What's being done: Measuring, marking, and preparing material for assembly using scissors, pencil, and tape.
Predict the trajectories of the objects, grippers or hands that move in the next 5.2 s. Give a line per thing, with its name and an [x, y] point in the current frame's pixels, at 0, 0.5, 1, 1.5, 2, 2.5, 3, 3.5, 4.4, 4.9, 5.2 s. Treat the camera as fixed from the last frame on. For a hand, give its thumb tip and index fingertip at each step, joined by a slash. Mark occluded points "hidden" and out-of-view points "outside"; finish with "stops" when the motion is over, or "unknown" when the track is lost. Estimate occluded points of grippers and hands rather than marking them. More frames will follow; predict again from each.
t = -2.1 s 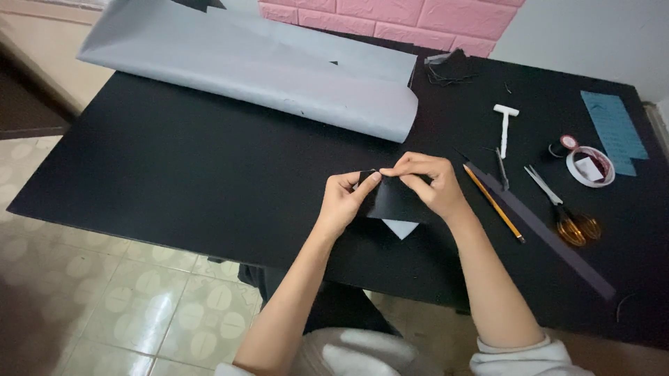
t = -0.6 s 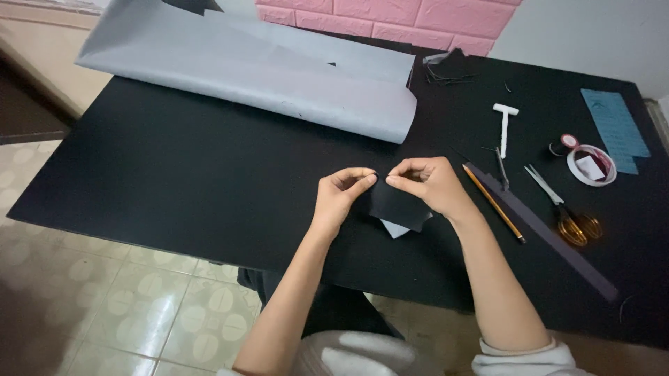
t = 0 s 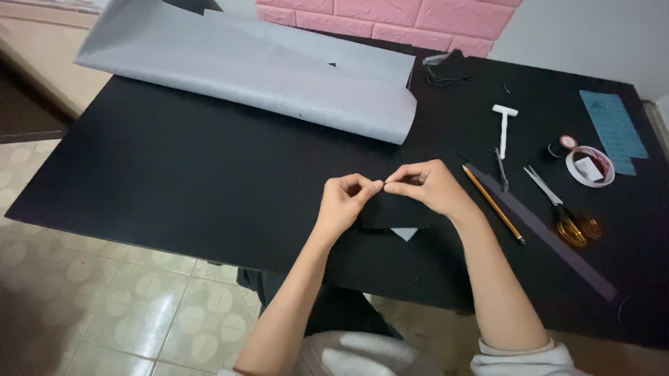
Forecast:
black fabric square: [394, 208] [374, 170] [375, 166] [386, 198] [383, 193] [388, 211] [398, 209] stops
light grey fabric piece: [403, 231] [401, 228] [399, 224] [397, 221] [388, 217] [390, 213] [398, 210] stops
left hand: [381, 183]/[380, 188] [351, 163]/[352, 174] [346, 162]/[349, 174] [377, 175]/[375, 177] [370, 182]/[365, 179] [409, 242]/[399, 218] [400, 233]/[397, 212] [386, 225]/[390, 206] [383, 221]/[363, 165] [381, 220]/[367, 170] [383, 223]/[396, 209]
right hand: [385, 187]/[383, 185] [355, 200]/[359, 183] [357, 192]/[359, 189] [391, 180]/[390, 176] [390, 178]/[388, 177] [399, 197]/[400, 193] [398, 195]/[393, 183] [398, 194]/[394, 187] [406, 209]/[397, 200] stops

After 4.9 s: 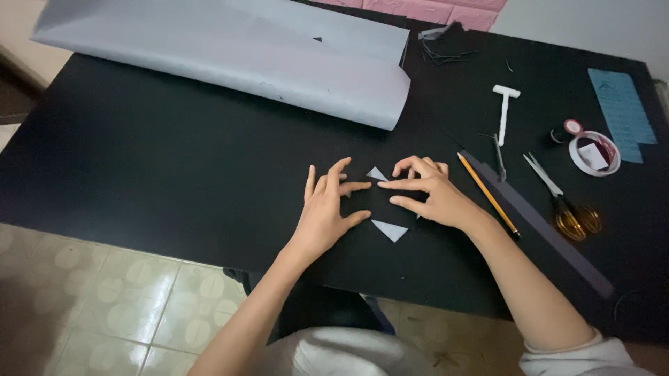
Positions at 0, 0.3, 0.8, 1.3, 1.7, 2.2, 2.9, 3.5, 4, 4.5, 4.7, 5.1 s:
left hand: [367, 215]/[353, 161] [369, 218]/[384, 203] [392, 223]/[385, 213] [384, 222]/[381, 205] [381, 217]/[381, 204] [381, 218]/[381, 205] [324, 197]/[332, 184] [376, 239]/[378, 213] [373, 238]/[376, 212] [379, 244]/[386, 220] [386, 254]/[387, 239] [383, 252]/[387, 238]
right hand: [394, 201]/[387, 191] [393, 201]/[384, 190] [410, 187]/[402, 176] [406, 205]/[399, 183] [405, 206]/[398, 185] [406, 203]/[400, 188] [392, 213]/[390, 199] [399, 204]/[393, 194] [407, 206]/[404, 188] [407, 213]/[399, 186] [408, 213]/[388, 200] [407, 217]/[389, 205]

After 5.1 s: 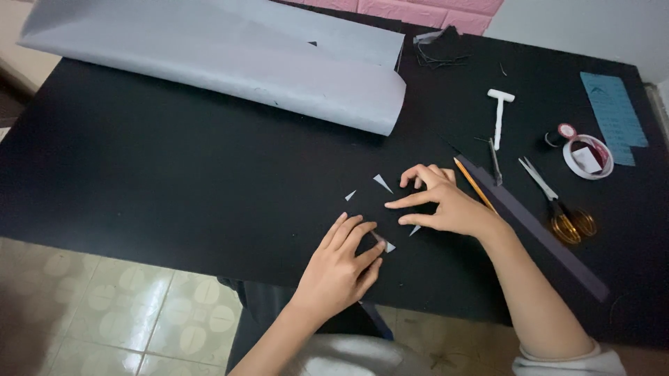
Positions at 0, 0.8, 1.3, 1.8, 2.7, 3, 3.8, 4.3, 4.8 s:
orange pencil: [484, 198] [484, 198] [484, 198] [484, 198] [484, 198] [484, 198] [484, 198] [480, 197] [459, 161]
left hand: [380, 260]/[383, 245] [378, 259]/[384, 245] [378, 258]/[383, 246] [377, 259]/[385, 245] [381, 258]/[383, 246] [400, 255]/[393, 224] [383, 231]/[389, 213] [398, 227]/[392, 216] [389, 237]/[390, 218]
right hand: [403, 223]/[385, 211] [403, 219]/[384, 208] [402, 218]/[383, 207] [403, 221]/[384, 209] [403, 217]/[384, 206] [401, 219]/[392, 209] [466, 156]/[458, 150] [479, 203]/[477, 203] [446, 163]/[437, 163]

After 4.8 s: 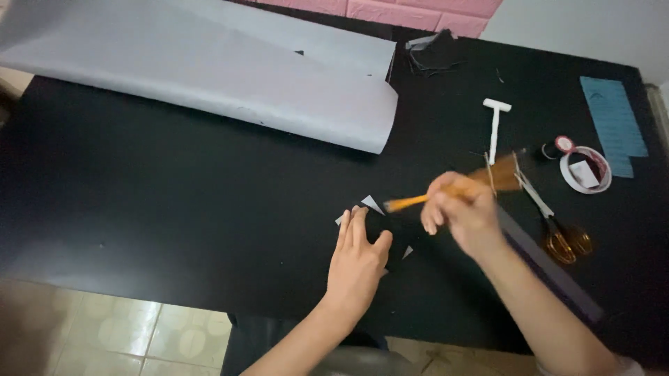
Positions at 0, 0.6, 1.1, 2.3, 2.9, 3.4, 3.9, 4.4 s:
orange pencil: [452, 192] [422, 212] [418, 213] [442, 232] [454, 234] [467, 223] [459, 225] [459, 225]
left hand: [381, 259]/[382, 243] [378, 242]/[381, 237] [375, 243]/[380, 239] [380, 239]/[379, 242] [381, 260]/[382, 242] [400, 255]/[387, 235] stops
right hand: [438, 191]/[429, 190] [386, 189]/[377, 208] [381, 192]/[375, 210] [401, 211]/[403, 230] [422, 207]/[409, 202] [420, 218]/[426, 241] [415, 217]/[421, 248] [413, 218]/[419, 248]

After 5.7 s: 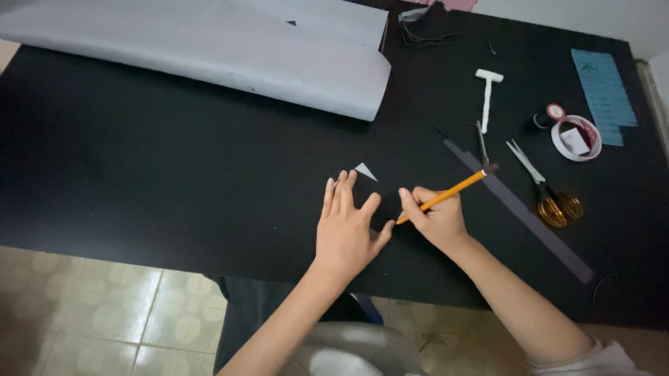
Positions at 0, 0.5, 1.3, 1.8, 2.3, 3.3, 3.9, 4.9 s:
orange pencil: [447, 194] [472, 195] [423, 183] [406, 184] [410, 199] [405, 215] [400, 208] [426, 231]
left hand: [390, 225]/[376, 205] [391, 226]/[376, 207] [395, 233]/[347, 161] [344, 197]/[348, 155] [346, 206]/[355, 181] [352, 212]/[355, 185] stops
right hand: [397, 189]/[411, 218] [417, 176]/[414, 192] [382, 170]/[374, 194] [358, 177]/[358, 198] [360, 198]/[372, 216] [354, 207]/[371, 224] [360, 207]/[383, 231] [368, 220]/[369, 224]

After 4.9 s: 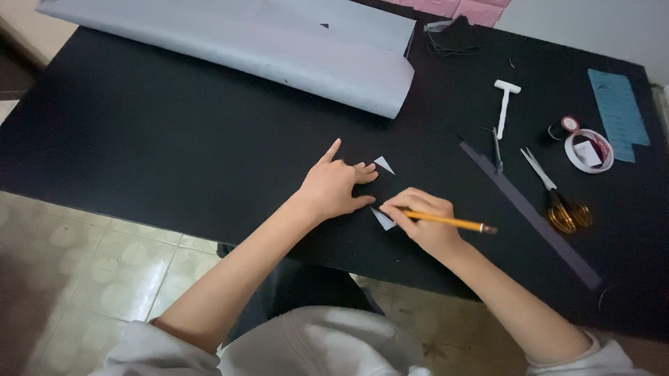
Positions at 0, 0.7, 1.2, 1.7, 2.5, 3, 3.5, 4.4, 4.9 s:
orange pencil: [441, 219] [444, 240] [440, 247] [417, 242] [442, 237] [450, 228] [435, 147] [391, 132] [391, 137]
left hand: [372, 201]/[375, 175] [371, 200]/[374, 176] [371, 201]/[375, 177] [371, 200]/[376, 176] [370, 200]/[375, 175] [402, 211]/[385, 190] [385, 215]/[382, 195] [380, 206]/[378, 193] [381, 204]/[380, 189]
right hand: [387, 207]/[388, 210] [392, 215]/[406, 232] [391, 219]/[401, 233] [376, 224]/[382, 222] [402, 206]/[391, 197] [411, 194]/[395, 189] [389, 143]/[381, 160] [352, 140]/[367, 162] [352, 141]/[367, 163]

